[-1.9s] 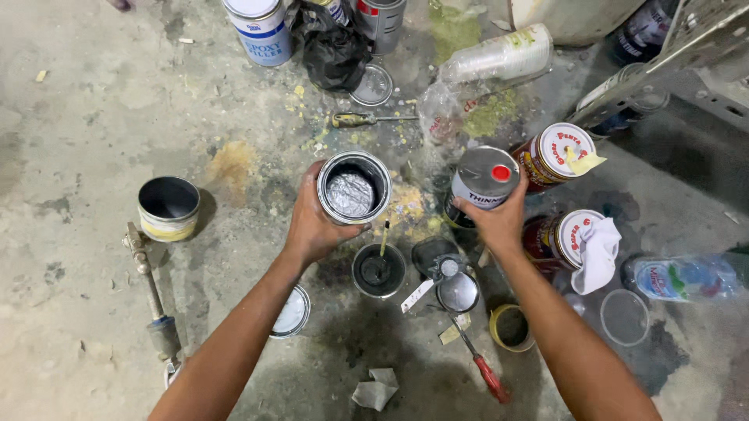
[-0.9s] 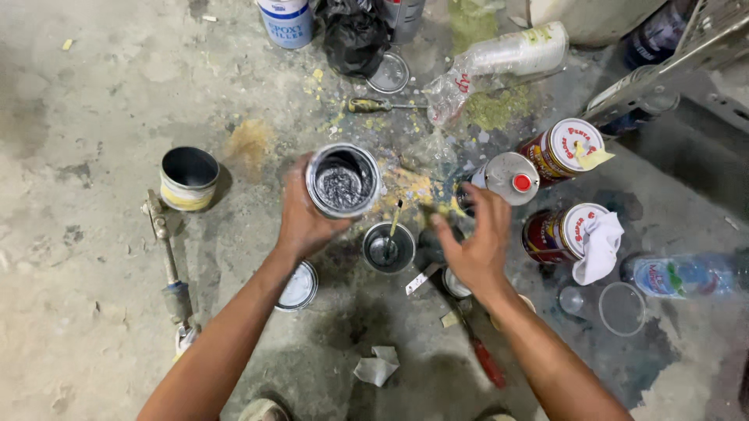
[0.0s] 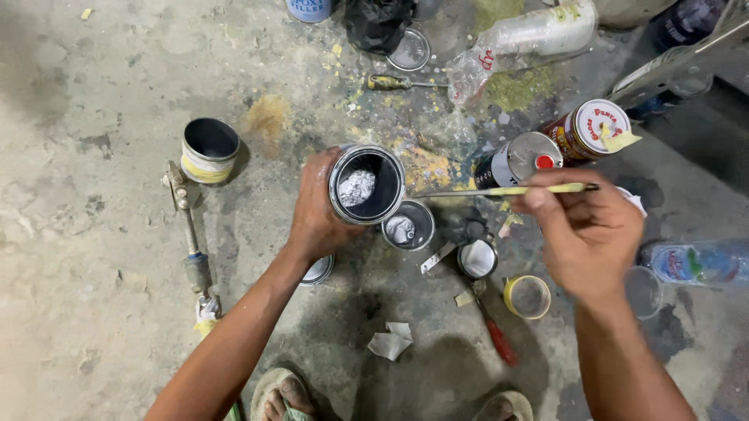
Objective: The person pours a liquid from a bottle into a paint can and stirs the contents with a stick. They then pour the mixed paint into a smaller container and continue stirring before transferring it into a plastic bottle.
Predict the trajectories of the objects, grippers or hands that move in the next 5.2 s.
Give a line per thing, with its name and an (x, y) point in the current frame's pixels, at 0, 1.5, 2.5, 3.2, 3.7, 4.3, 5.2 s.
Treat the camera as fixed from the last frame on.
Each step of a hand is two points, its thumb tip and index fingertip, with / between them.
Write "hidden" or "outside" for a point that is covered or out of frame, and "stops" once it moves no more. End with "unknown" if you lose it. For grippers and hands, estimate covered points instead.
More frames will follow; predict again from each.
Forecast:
blue and white open paint can: (365, 185) (364, 187) (368, 188) (358, 182) (364, 191) (391, 205) (404, 187)
yellow-handled stirring stick: (503, 191) (392, 185) (390, 188) (459, 176) (479, 224) (476, 231) (477, 232)
left hand: (374, 220)/(343, 153) (365, 231)/(347, 155) (367, 226)/(354, 153) (368, 219)/(338, 151) (364, 239)/(403, 171) (403, 220)/(435, 193) (461, 215)/(454, 188)
right hand: (532, 188)/(536, 180) (397, 184)/(380, 182) (392, 192)/(377, 188) (484, 175)/(488, 168) (494, 225)/(495, 218) (476, 234)/(477, 228) (471, 232)/(470, 229)

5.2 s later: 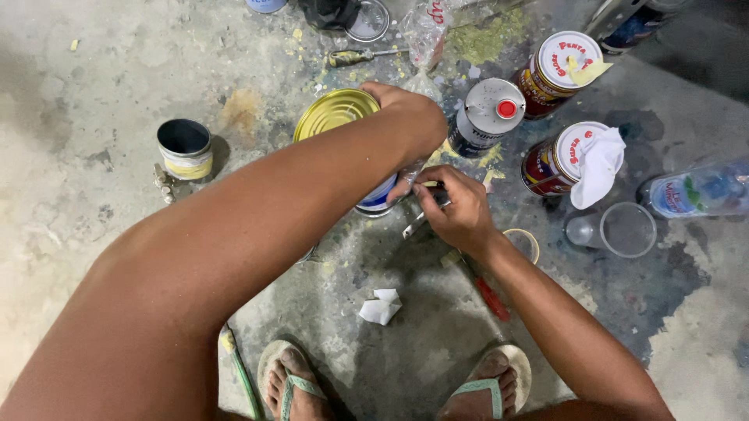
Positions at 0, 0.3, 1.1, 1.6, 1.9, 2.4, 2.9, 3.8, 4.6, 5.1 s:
blue and white open paint can: (346, 150) (344, 147) (329, 152) (360, 114) (350, 108) (343, 178) (349, 161) (357, 152) (332, 123) (348, 101)
yellow-handled stirring stick: (426, 184) (428, 182) (471, 145) (378, 107) (407, 102) (412, 174) (437, 169) (445, 168) (453, 98) (411, 135)
left hand: (404, 169)/(400, 144) (396, 153)/(399, 147) (321, 192)/(347, 104) (349, 154)/(344, 68) (348, 158)/(359, 84) (347, 222)/(377, 143) (384, 202)/(381, 149) (401, 177)/(390, 158) (349, 155)/(363, 60) (339, 143)/(334, 61)
right hand: (418, 184)/(415, 181) (420, 181)/(418, 178) (496, 140)/(503, 136) (394, 89)/(396, 84) (423, 103)/(420, 93) (425, 173)/(421, 164) (452, 166)/(452, 163) (455, 165)/(454, 162) (497, 91)/(498, 84) (451, 128)/(447, 127)

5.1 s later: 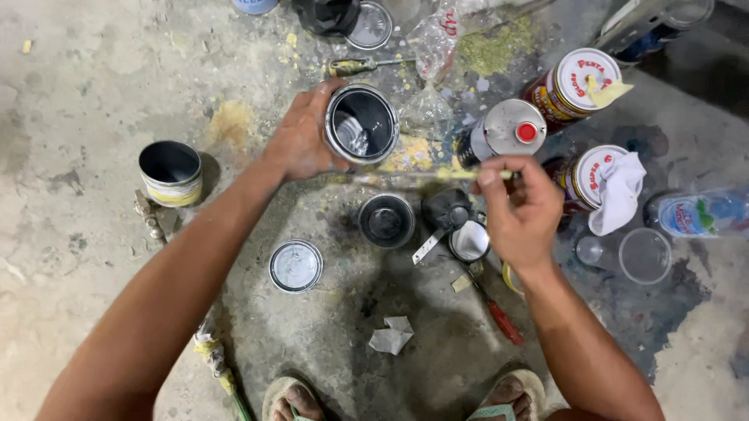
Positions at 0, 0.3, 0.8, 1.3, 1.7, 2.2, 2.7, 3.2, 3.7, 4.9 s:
blue and white open paint can: (357, 124) (369, 101) stops
yellow-handled stirring stick: (439, 174) (418, 199) (404, 197) (401, 219) (412, 242) (416, 238) (426, 241) (423, 239) (422, 231) (463, 224)
clear plastic cup of dark paint: (386, 220) (386, 220) (386, 220) (390, 222) (399, 228) (401, 234) (404, 234) (405, 234) (406, 234) (389, 222)
left hand: (353, 174)/(346, 85) (374, 141)/(347, 63) (347, 160)/(323, 100) (397, 245)/(377, 182) (411, 260)/(391, 197) (413, 260)/(396, 201) (413, 261)/(398, 206) (409, 265)/(399, 207) (409, 261)/(401, 206) (397, 253)/(378, 191)
right hand: (486, 170)/(482, 168) (433, 194)/(439, 175) (432, 195)/(453, 162) (397, 225)/(390, 220) (405, 248)/(397, 250) (415, 242)/(404, 242) (428, 249)/(416, 251) (422, 245)/(406, 248) (430, 242)/(413, 243) (475, 232)/(473, 232)

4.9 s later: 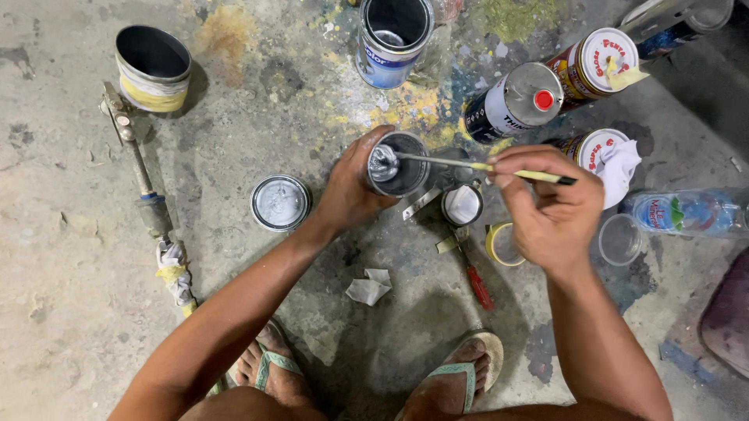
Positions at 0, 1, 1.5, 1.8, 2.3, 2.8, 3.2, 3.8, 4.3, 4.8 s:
yellow-handled stirring stick: (486, 167) (429, 192) (426, 192) (428, 178) (414, 155) (414, 155) (424, 179) (434, 175) (439, 182) (440, 188)
clear plastic cup of dark paint: (397, 164) (407, 176) (409, 179) (409, 180) (393, 148) (384, 140) (399, 164) (402, 168) (406, 170) (409, 172)
left hand: (399, 197)/(394, 125) (405, 206)/(409, 137) (409, 211)/(413, 145) (407, 211)/(413, 146) (404, 178)/(388, 109) (390, 179)/(372, 101) (406, 194)/(398, 122) (403, 195)/(402, 124) (400, 198)/(407, 126) (406, 198)/(411, 130)
right hand: (500, 174)/(499, 172) (432, 196)/(417, 193) (423, 197)/(411, 200) (433, 186)/(421, 186) (486, 156)/(518, 109) (434, 190)/(466, 141) (418, 182)/(408, 180) (429, 173)/(412, 169) (438, 186)/(424, 184) (432, 192)/(421, 190)

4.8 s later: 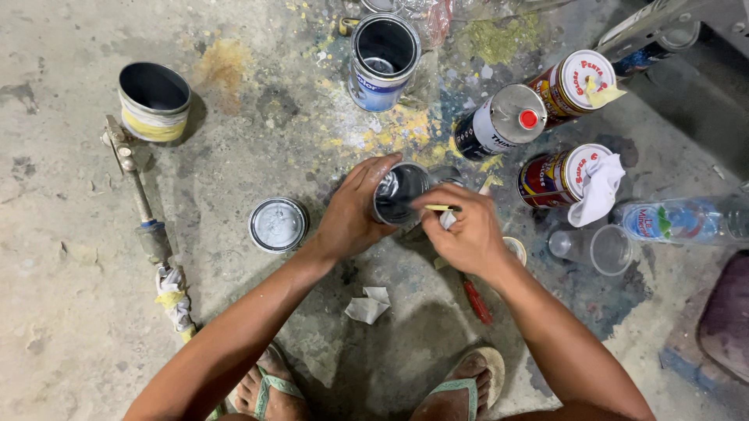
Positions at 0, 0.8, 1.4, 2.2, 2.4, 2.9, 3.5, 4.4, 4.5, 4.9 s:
yellow-handled stirring stick: (433, 207) (479, 188) (418, 212) (390, 173) stops
clear plastic cup of dark paint: (401, 194) (382, 183) (390, 187) (367, 172) stops
cut plastic bottle funnel: (445, 187) (445, 187) (445, 187) (445, 187) (445, 191) (478, 187) (426, 193) (225, 198) (224, 202) (207, 193)
spray gun with yellow-taped cup: (154, 102) (154, 102) (154, 102) (154, 102) (154, 102) (139, 106) (192, 233) (212, 223) (205, 219) (201, 211)
left hand: (400, 219)/(402, 154) (392, 214)/(373, 145) (393, 218)/(386, 144) (388, 204)/(343, 136) (331, 213)/(289, 139) (168, 132)/(127, 81) (228, 273)/(180, 184) (246, 246)/(223, 165) (239, 247)/(224, 172) (237, 245)/(211, 159)
right hand: (424, 212)/(414, 211) (492, 188)/(485, 188) (410, 212)/(397, 212) (463, 208)/(502, 172) (434, 219)/(470, 167) (466, 207)/(489, 184) (480, 216)/(439, 120) (114, 231)/(146, 88) (236, 202)/(278, 94) (228, 237)/(242, 155)

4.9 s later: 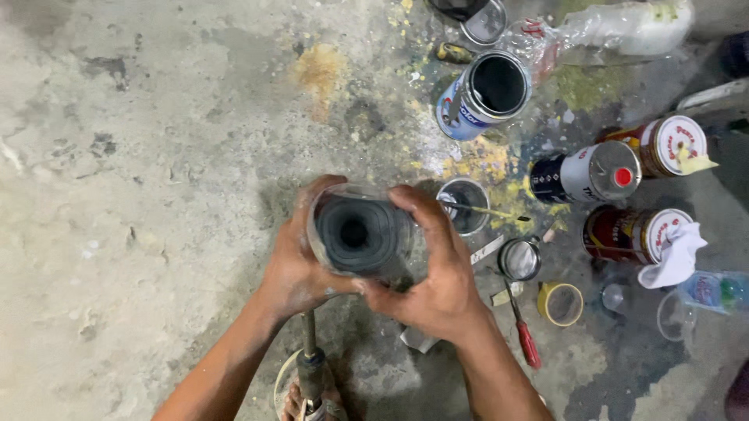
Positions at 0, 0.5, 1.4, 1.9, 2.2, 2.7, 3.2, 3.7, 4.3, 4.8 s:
yellow-handled stirring stick: (486, 210) (486, 210) (588, 207) (515, 230) (511, 237) (517, 240) (618, 175) (540, 189) (539, 189) (592, 253)
clear plastic cup of dark paint: (462, 207) (462, 207) (505, 223) (469, 233) (466, 237) (470, 236) (552, 203) (513, 186) stops
cut plastic bottle funnel: (363, 230) (349, 238) (395, 247) (393, 244) (392, 247) (397, 244) (404, 245) (333, 247) (341, 247) (385, 256)
spray gun with yellow-taped cup: (334, 240) (336, 247) (365, 255) (366, 254) (367, 257) (369, 253) (374, 255) (335, 262) (341, 257) (360, 265)
left hand: (370, 283)/(341, 185) (367, 290)/(341, 195) (408, 294)/(387, 198) (411, 288)/(386, 202) (413, 290)/(387, 203) (414, 288)/(391, 202) (405, 289)/(389, 199) (365, 300)/(334, 206) (371, 294)/(340, 207) (390, 302)/(373, 213)
right hand: (365, 275)/(400, 195) (427, 251)/(496, 229) (488, 254)/(525, 191) (486, 227)/(450, 219) (517, 227)/(452, 228) (473, 235)/(450, 228) (510, 246)/(627, 145) (484, 207)/(544, 176) (552, 188)/(546, 185) (735, 260)/(683, 267)

